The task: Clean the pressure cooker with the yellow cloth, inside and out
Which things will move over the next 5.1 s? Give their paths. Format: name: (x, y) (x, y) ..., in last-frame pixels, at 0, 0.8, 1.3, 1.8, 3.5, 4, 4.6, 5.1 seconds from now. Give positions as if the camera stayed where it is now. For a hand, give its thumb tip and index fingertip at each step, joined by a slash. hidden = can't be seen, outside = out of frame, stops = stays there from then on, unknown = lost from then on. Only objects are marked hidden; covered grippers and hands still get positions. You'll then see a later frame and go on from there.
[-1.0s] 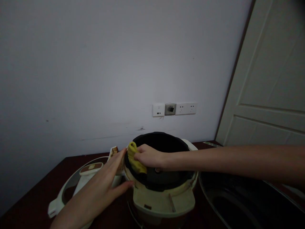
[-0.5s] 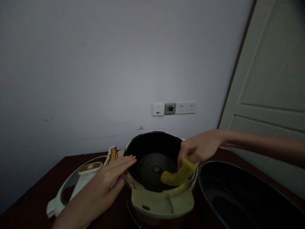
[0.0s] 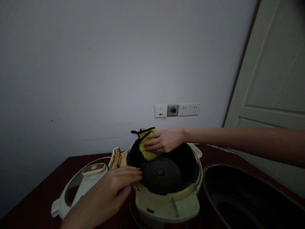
yellow cloth: (148, 144) (180, 161) (141, 157) hidden (176, 168) (137, 163) (159, 172) (171, 178)
left hand: (128, 182)/(142, 176) (129, 180)/(143, 177) (124, 171)/(137, 172) (116, 165)/(129, 164) (126, 172)/(139, 174) stops
right hand: (159, 153)/(155, 155) (182, 159)/(183, 158) (142, 157)/(140, 161) unknown

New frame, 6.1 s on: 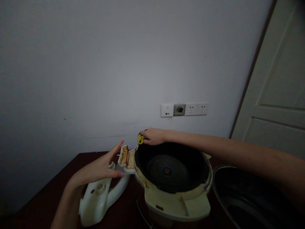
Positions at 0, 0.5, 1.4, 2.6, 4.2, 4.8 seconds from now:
yellow cloth: (141, 138) (134, 146) (134, 186) (146, 186) (230, 137) (204, 144)
left hand: (122, 171)/(124, 141) (124, 169)/(127, 140) (123, 167)/(126, 141) (124, 167)/(128, 145) (119, 167)/(122, 141) (171, 185)/(177, 185)
right hand: (143, 141)/(142, 138) (136, 151)/(135, 153) (139, 200)/(143, 190) (146, 216)/(150, 212) (234, 127)/(236, 135) (205, 149)/(194, 146)

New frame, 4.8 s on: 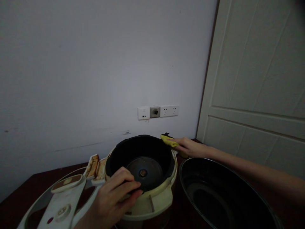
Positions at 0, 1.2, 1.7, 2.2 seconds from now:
yellow cloth: (172, 143) (190, 159) (142, 126) (110, 151)
left hand: (138, 189)/(143, 187) (137, 188)/(142, 192) (118, 181)/(121, 189) (124, 186)/(130, 191)
right hand: (172, 147)/(165, 145) (189, 147)/(190, 154) (140, 123)/(139, 125) (108, 160)/(107, 157)

